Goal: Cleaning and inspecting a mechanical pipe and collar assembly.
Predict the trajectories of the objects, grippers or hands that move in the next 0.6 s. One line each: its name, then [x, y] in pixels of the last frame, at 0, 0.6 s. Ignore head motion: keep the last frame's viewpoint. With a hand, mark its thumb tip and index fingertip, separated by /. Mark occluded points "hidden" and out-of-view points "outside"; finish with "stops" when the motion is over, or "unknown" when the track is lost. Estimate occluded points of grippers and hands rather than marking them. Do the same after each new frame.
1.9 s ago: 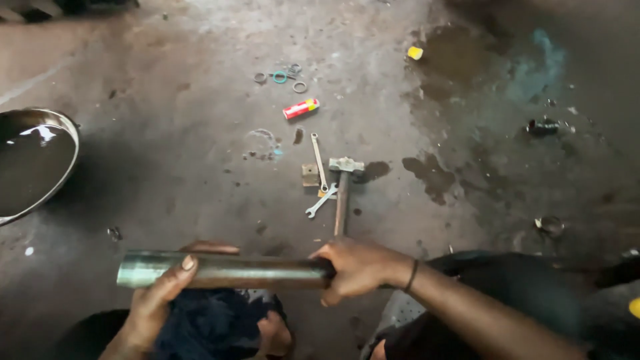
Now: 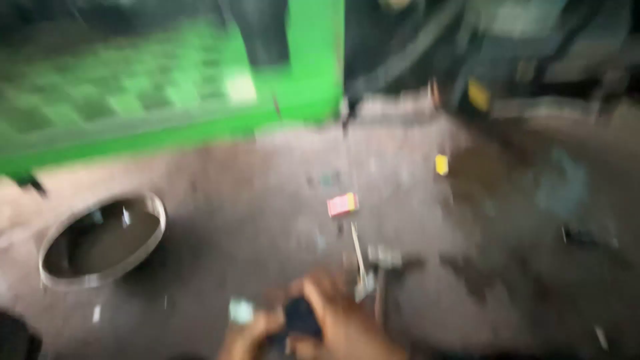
long bent metal pipe: [255, 315] [344, 241]
dark blue cloth rag: [300, 318] [463, 263]
left hand: [259, 303]/[274, 294] [268, 214]/[292, 209]
right hand: [302, 325]/[298, 286] [463, 286]/[434, 259]

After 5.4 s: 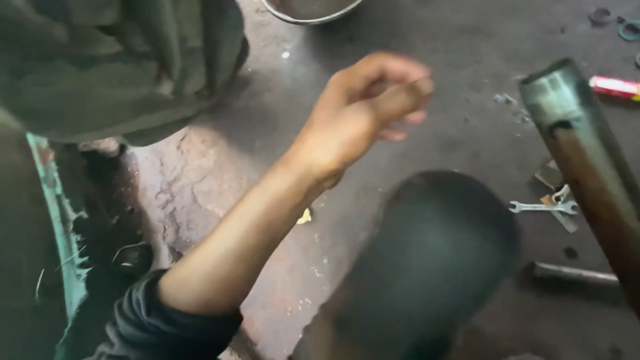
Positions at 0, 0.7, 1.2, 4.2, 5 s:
long bent metal pipe: [595, 175] [513, 249] [570, 245] [534, 247] [549, 269]
left hand: [419, 88]/[423, 79] [524, 84]/[512, 102] [505, 105]/[517, 107] unknown
right hand: [619, 353]/[609, 322] outside/[621, 318] [626, 305]/[610, 272] outside outside

